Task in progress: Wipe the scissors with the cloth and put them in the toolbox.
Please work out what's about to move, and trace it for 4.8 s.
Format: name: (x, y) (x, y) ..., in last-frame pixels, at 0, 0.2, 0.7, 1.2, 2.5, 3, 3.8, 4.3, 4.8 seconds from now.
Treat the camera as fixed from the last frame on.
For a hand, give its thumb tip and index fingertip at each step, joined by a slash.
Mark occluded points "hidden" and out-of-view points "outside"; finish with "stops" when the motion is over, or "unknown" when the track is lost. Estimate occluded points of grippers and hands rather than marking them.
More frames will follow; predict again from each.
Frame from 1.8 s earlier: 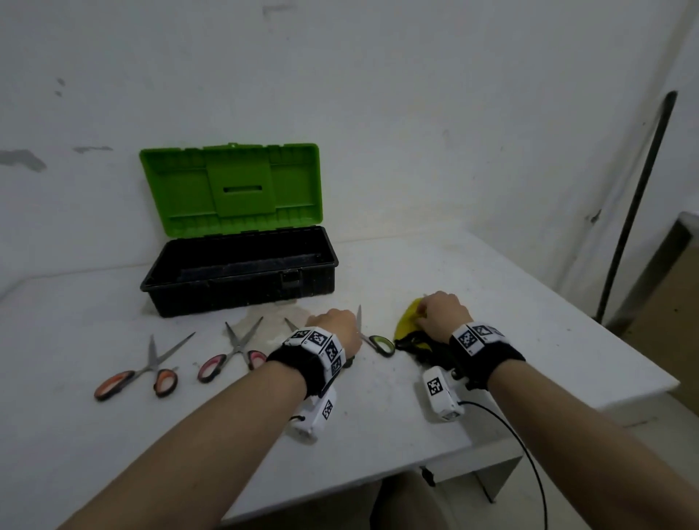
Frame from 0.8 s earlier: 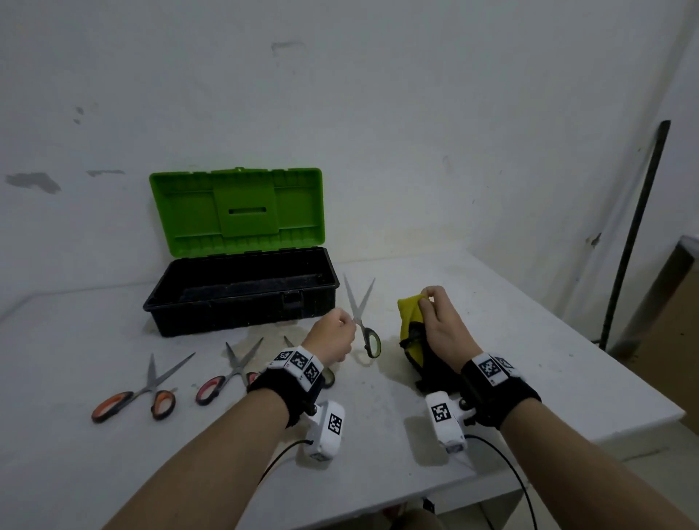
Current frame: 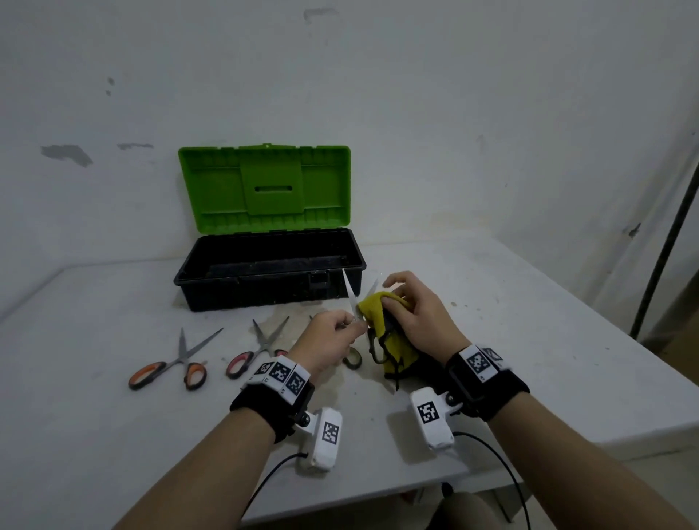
green-handled scissors: (359, 317) (351, 317) (357, 320) (361, 315) (353, 312) (351, 316) (357, 321) (361, 317) (362, 300)
yellow and black cloth: (395, 337) (381, 340) (388, 348) (404, 346) (411, 320) (411, 323) (414, 331) (407, 342) (406, 339)
left hand: (366, 320)/(359, 334) (357, 322)/(346, 336) (366, 327)/(355, 339) (370, 319)/(356, 335) (361, 316)/(347, 330) (360, 322)/(344, 336) (364, 328)/(344, 343) (352, 322)/(353, 324) (352, 298)/(352, 299)
right hand: (384, 297)/(381, 294) (358, 323)/(361, 309) (367, 319)/(359, 314) (372, 307)/(367, 306) (387, 275)/(385, 272) (389, 277)/(388, 279) (396, 279)/(397, 287) (381, 295)/(378, 294) (382, 289)/(381, 291)

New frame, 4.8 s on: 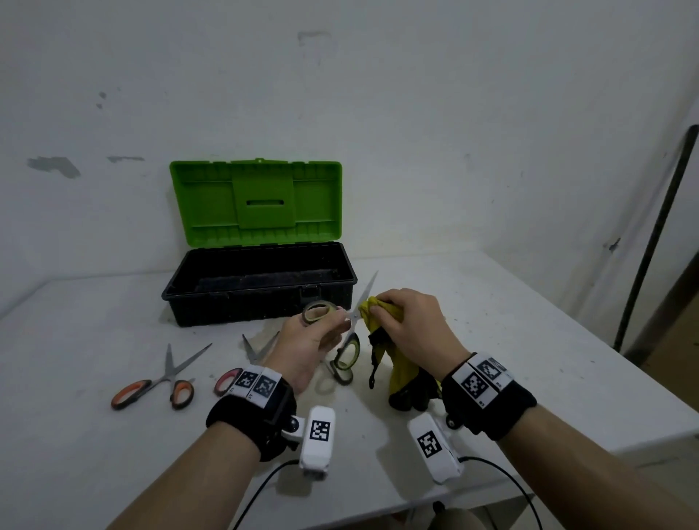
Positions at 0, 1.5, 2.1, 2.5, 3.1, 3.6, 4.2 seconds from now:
green-handled scissors: (354, 315) (350, 329) (352, 326) (353, 326) (361, 328) (356, 329) (353, 325)
yellow and black cloth: (398, 354) (400, 343) (397, 355) (403, 344) (397, 368) (402, 356) (386, 378)
left hand: (344, 313)/(344, 314) (342, 318)/(352, 337) (345, 313)/(354, 327) (346, 316)/(356, 329) (353, 318)/(361, 335) (349, 319)/(358, 334) (327, 309)/(355, 324)
right hand: (374, 304)/(372, 306) (384, 295)/(382, 295) (369, 315)/(366, 316) (393, 296)/(386, 297) (371, 313)/(367, 318) (384, 303)/(377, 309) (358, 327)/(352, 325)

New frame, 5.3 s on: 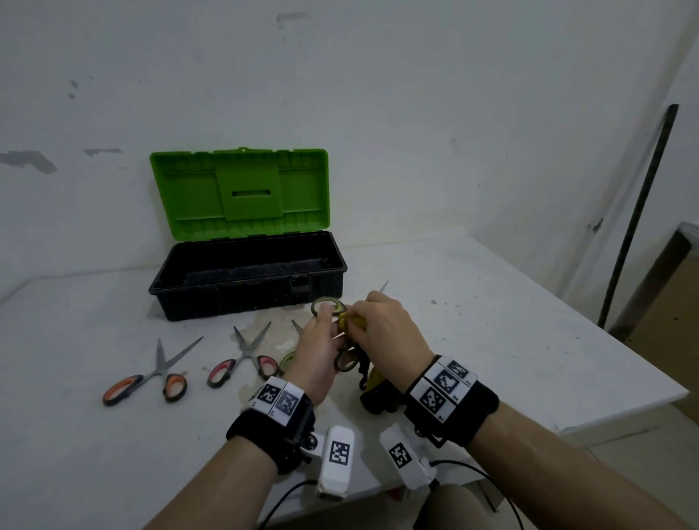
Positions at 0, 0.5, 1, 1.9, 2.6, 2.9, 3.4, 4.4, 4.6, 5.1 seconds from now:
green-handled scissors: (354, 321) (355, 325) (357, 325) (360, 332) (361, 330) (359, 335) (355, 326) (331, 320) (335, 320) (351, 327)
yellow and black cloth: (375, 368) (388, 363) (382, 361) (384, 375) (386, 373) (384, 383) (380, 381) (415, 358) (415, 359) (394, 363)
left hand: (334, 305)/(360, 317) (328, 303)/(349, 317) (328, 302)/(351, 312) (328, 305)/(348, 318) (332, 300)/(351, 316) (331, 301)/(351, 321) (323, 298)/(343, 311) (330, 320)/(321, 314) (335, 323)/(334, 328) (351, 327)/(346, 331)
right hand: (349, 318)/(350, 325) (363, 313)/(358, 314) (358, 313)/(357, 314) (356, 335)/(351, 334) (356, 331)/(351, 331) (350, 343)/(344, 349) (353, 343)/(350, 345) (400, 316)/(398, 300) (384, 319)/(385, 305) (361, 325)/(357, 314)

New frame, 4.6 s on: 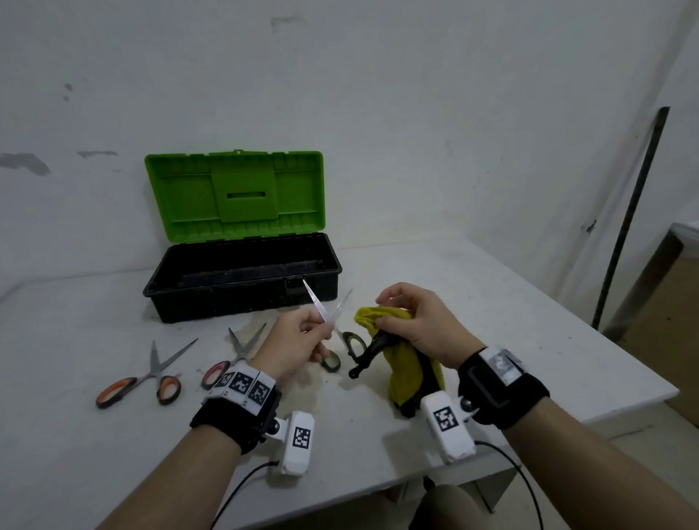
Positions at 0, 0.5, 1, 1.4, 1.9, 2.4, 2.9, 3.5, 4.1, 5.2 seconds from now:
green-handled scissors: (330, 321) (346, 328) (342, 330) (342, 332) (338, 334) (341, 333) (341, 334) (347, 337) (350, 341) (336, 327)
yellow and black cloth: (408, 360) (388, 363) (390, 348) (399, 342) (399, 349) (404, 341) (401, 344) (393, 358) (397, 365) (404, 365)
left hand: (330, 324)/(328, 329) (345, 328)/(340, 332) (343, 333)/(337, 336) (340, 336)/(336, 339) (338, 335)/(334, 339) (340, 335)/(337, 339) (339, 336)/(338, 340) (345, 336)/(341, 338) (347, 344)/(345, 346) (329, 314)/(333, 322)
right hand: (378, 319)/(379, 306) (355, 326)/(351, 315) (364, 313)/(358, 308) (376, 303)/(369, 304) (377, 308)/(371, 308) (386, 297)/(382, 295) (381, 306)/(376, 303) (370, 318)/(365, 315) (374, 313)/(369, 319) (377, 319)/(372, 318)

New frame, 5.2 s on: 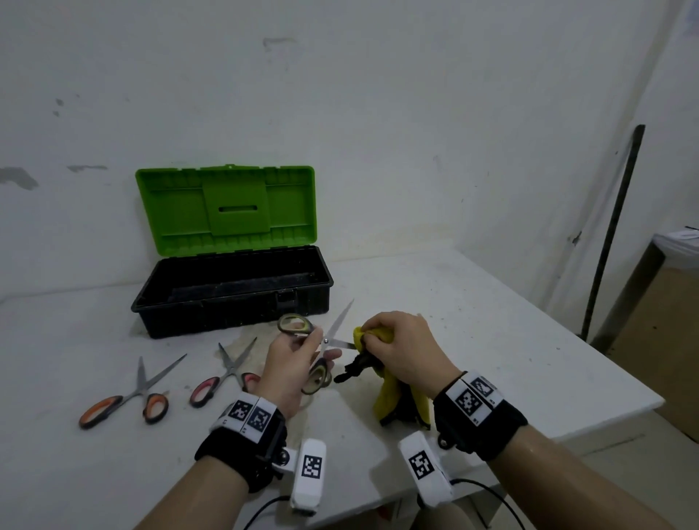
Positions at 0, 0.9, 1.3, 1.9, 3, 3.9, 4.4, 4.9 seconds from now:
green-handled scissors: (327, 341) (335, 352) (335, 352) (336, 350) (341, 356) (337, 353) (342, 351) (347, 353)
yellow and black cloth: (394, 379) (381, 384) (393, 359) (386, 385) (400, 370) (379, 400) (372, 405) (372, 410)
left hand: (319, 328)/(324, 336) (331, 337)/(338, 352) (331, 341)/(337, 356) (331, 338)/(337, 352) (335, 341)/(340, 358) (329, 332)/(345, 346) (313, 332)/(343, 338) (318, 335)/(351, 342)
right hand: (367, 333)/(362, 332) (347, 342)/(342, 340) (376, 308)/(373, 309) (344, 349)/(339, 350) (376, 316)/(372, 323) (341, 341)/(337, 344) (334, 346)/(326, 345) (337, 350)/(333, 355)

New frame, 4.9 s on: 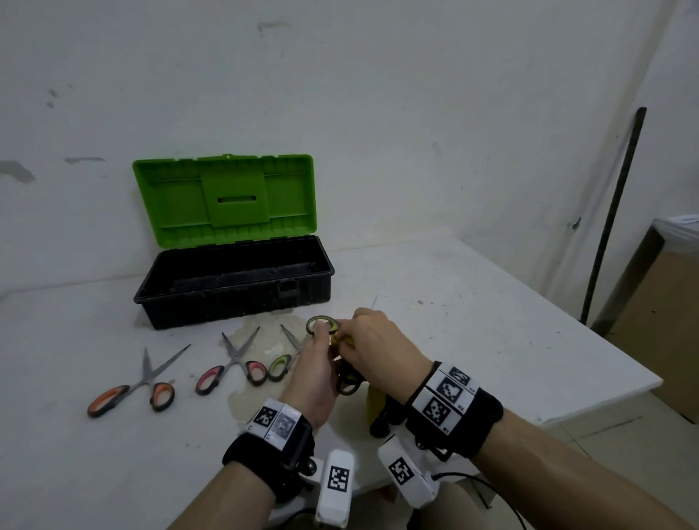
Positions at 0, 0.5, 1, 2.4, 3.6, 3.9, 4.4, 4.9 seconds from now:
green-handled scissors: (349, 340) (345, 338) (349, 341) (345, 337) (349, 305) (349, 303) (332, 289) (321, 280)
yellow and black cloth: (377, 391) (386, 389) (389, 397) (384, 394) (410, 341) stops
left hand: (321, 322)/(353, 329) (315, 321)/(343, 330) (316, 319)/(344, 325) (309, 312)/(337, 321) (315, 296)/(338, 295) (308, 311)/(314, 305) (316, 319)/(315, 320) (318, 314)/(317, 316)
right hand: (341, 336)/(336, 341) (349, 334)/(346, 335) (345, 356)/(336, 363) (346, 356)/(340, 359) (350, 326)/(351, 342) (360, 319)/(362, 332) (342, 303)/(342, 312) (324, 300)/(341, 305)

